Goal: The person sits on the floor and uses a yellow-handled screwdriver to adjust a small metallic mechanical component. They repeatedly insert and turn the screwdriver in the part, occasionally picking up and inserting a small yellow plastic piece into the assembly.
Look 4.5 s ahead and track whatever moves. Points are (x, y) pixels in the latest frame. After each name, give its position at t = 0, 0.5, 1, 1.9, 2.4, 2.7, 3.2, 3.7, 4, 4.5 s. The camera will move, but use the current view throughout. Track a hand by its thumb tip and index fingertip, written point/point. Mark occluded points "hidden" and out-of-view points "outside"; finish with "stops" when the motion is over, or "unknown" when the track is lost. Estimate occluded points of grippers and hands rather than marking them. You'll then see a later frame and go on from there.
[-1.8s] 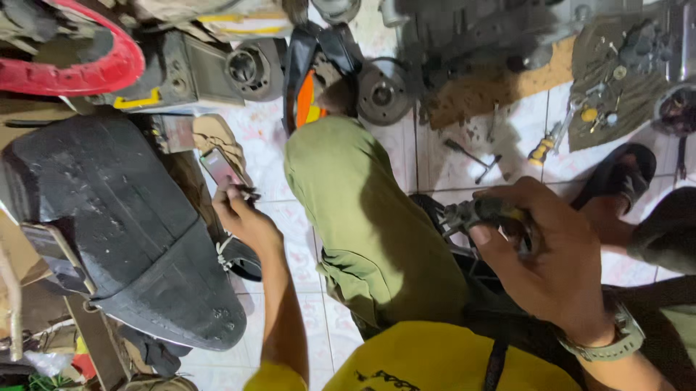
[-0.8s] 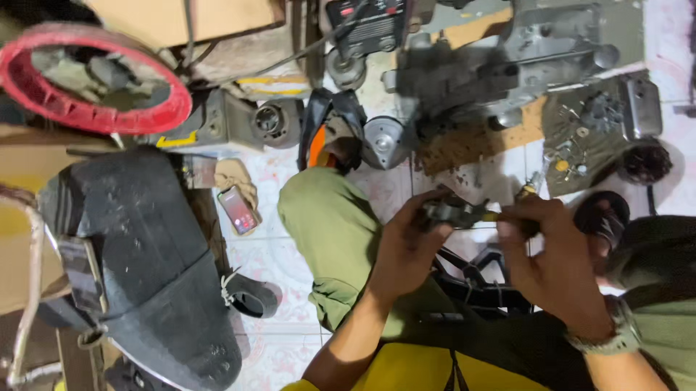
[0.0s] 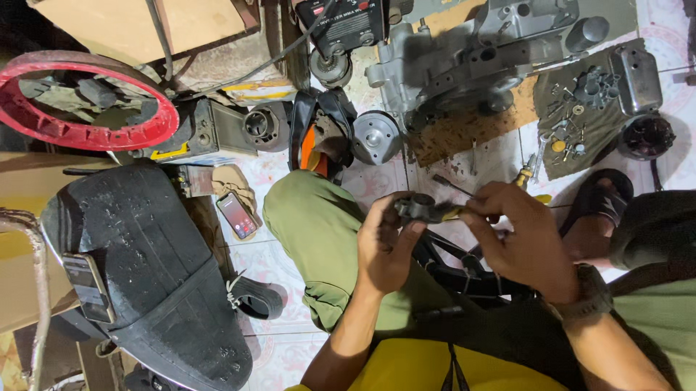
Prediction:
left hand: (420, 222)/(410, 197) (427, 220)/(418, 193) (424, 218)/(419, 194) (420, 218)/(422, 190) (424, 219)/(421, 191) (422, 217)/(418, 192) (419, 215)/(417, 187) (416, 215)/(412, 181) (415, 213)/(413, 183) (419, 213)/(417, 184)

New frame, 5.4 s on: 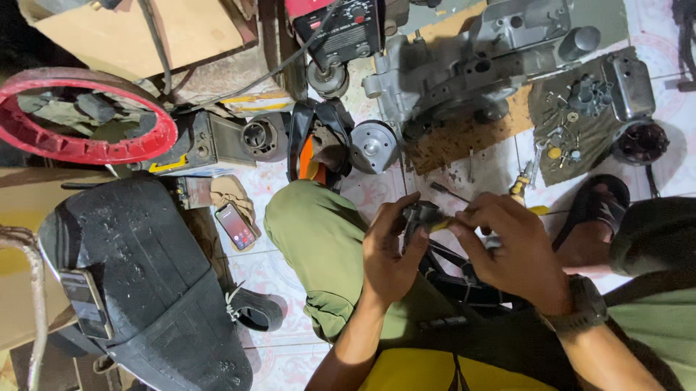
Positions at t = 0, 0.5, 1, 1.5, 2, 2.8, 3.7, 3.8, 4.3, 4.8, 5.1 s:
small gray metal engine part: (420, 216) (426, 217) (436, 212) (436, 210) (436, 211) (434, 211) (436, 209) (439, 210) (440, 206) (447, 206) (472, 204)
yellow-handled brush tool: (483, 218) (492, 216) (509, 214) (505, 220) (506, 219) (500, 215) (494, 211) (494, 212) (503, 210) (526, 211) (539, 215)
left hand: (422, 227)/(414, 195) (430, 226)/(421, 195) (446, 222)/(437, 191) (444, 220)/(437, 189) (444, 219)/(437, 189) (443, 223)/(436, 190) (437, 222)/(423, 194) (439, 222)/(425, 193) (436, 217)/(430, 192) (431, 216)/(430, 187) (456, 210)/(461, 179)
right hand: (453, 220)/(461, 226) (461, 218)/(474, 221) (477, 210)/(483, 216) (468, 220)/(482, 233) (472, 218)/(484, 231) (470, 215)/(478, 221) (477, 217)/(480, 209) (474, 214)/(477, 204) (485, 209)/(487, 209) (503, 212)/(510, 215) (512, 219)/(514, 219)

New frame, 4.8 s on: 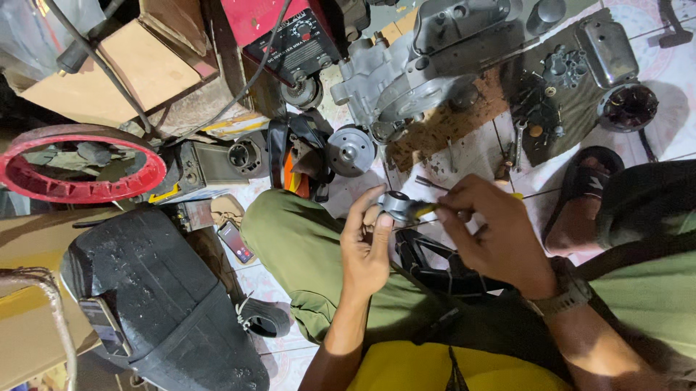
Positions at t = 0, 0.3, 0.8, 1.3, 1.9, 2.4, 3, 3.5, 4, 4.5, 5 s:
small gray metal engine part: (397, 206) (410, 204) (422, 207) (422, 208) (433, 207) (429, 204) (426, 201) (424, 203) (423, 206) stops
yellow-handled brush tool: (461, 204) (473, 207) (484, 209) (487, 210) (499, 206) (509, 203) (509, 203) (514, 202) (511, 205) stops
left hand: (383, 218)/(379, 190) (395, 211)/(396, 181) (426, 223)/(415, 185) (420, 228)/(410, 193) (443, 233)/(414, 181) (428, 225)/(406, 174) (426, 226)/(402, 178) (427, 226)/(403, 180) (401, 211)/(400, 179) (405, 207)/(414, 185) (410, 205)/(421, 184)
right hand: (440, 207)/(446, 210) (449, 214)/(449, 214) (459, 213)/(461, 215) (459, 215)/(459, 217) (484, 211)/(475, 208) (487, 206)/(485, 202) (481, 214)/(475, 210) (484, 212)/(475, 208) (476, 220)/(471, 221) (473, 224)/(472, 227) (469, 224)/(473, 226)

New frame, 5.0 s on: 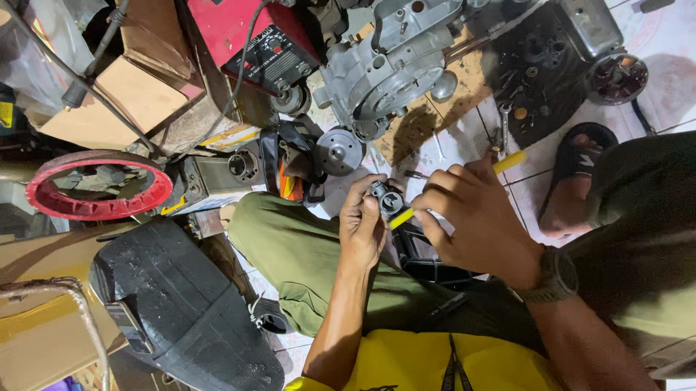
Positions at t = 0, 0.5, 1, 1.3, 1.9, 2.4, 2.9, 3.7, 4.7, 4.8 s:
small gray metal engine part: (387, 201) (389, 200) (387, 200) (388, 198) (386, 197) (388, 197) (382, 193) (377, 193) (379, 189) (378, 187)
yellow-handled brush tool: (455, 192) (460, 188) (466, 184) (464, 186) (466, 185) (458, 191) (470, 175) (425, 198) (420, 209) (419, 205)
left hand: (370, 198)/(382, 177) (369, 200)/(381, 183) (369, 197)/(381, 177) (369, 197)/(380, 176) (369, 197)/(377, 178) (370, 198)/(376, 179) (366, 197)/(367, 180) (384, 210)/(365, 194) stops
right hand: (419, 211)/(422, 213) (425, 207)/(433, 210) (431, 201)/(437, 205) (429, 202)/(437, 207) (433, 199)/(437, 202) (426, 207)/(430, 211) (465, 173)/(456, 164) (421, 198)/(427, 196) (409, 205)/(422, 213) (411, 203)/(425, 212)

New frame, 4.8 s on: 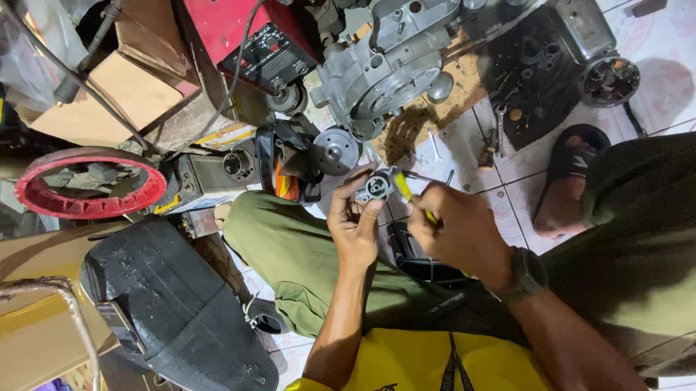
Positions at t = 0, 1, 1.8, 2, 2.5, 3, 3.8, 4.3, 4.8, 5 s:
small gray metal engine part: (376, 186) (382, 185) (386, 186) (388, 187) (383, 188) (383, 190) (387, 192) stops
yellow-handled brush tool: (418, 203) (451, 178) (453, 180) (449, 185) (454, 181) (455, 181) (449, 186) (457, 180) (449, 188) (452, 187)
left hand: (379, 205)/(363, 190) (384, 201)/(373, 183) (394, 199)/(378, 178) (393, 200)/(378, 180) (394, 201)/(375, 182) (394, 203)/(373, 188) (398, 205)/(377, 190) (399, 202)/(376, 185) (397, 202)/(378, 184) (401, 205)/(381, 189)
right hand: (409, 202)/(423, 210) (432, 183)/(428, 185) (431, 185)/(428, 188) (424, 195)/(421, 195) (429, 189)/(427, 190) (431, 187)/(433, 190) (424, 195)/(423, 197) (435, 188)/(436, 191) (422, 199)/(426, 202) (425, 196)/(429, 199)

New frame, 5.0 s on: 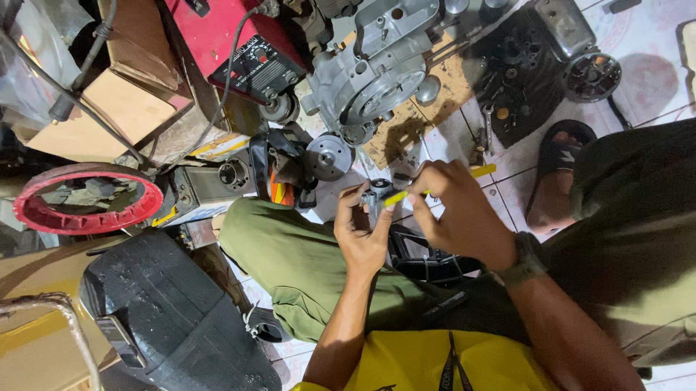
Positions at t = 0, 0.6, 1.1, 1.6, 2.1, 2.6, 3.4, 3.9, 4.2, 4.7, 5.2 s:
yellow-handled brush tool: (437, 186) (437, 190) (438, 191) (435, 188) (427, 193) (426, 195) (432, 191) (434, 187) (438, 186) (445, 182) (446, 182)
left hand: (389, 206)/(369, 191) (384, 203)/(364, 189) (383, 204)/(366, 191) (380, 201)/(366, 184) (383, 199)/(360, 190) (387, 198)/(371, 195) (386, 202)/(372, 193) (391, 206)/(366, 181) (392, 206)/(350, 174) (396, 207)/(354, 174) (396, 208)/(357, 174)
right hand: (412, 196)/(415, 198) (411, 200)/(414, 206) (409, 198)/(418, 207) (416, 188)/(414, 185) (408, 197)/(410, 194) (405, 197)/(409, 195) (412, 194)/(416, 193) (416, 192)/(419, 190) (416, 191)/(421, 186) (423, 192)/(427, 189) (422, 195)/(424, 194)

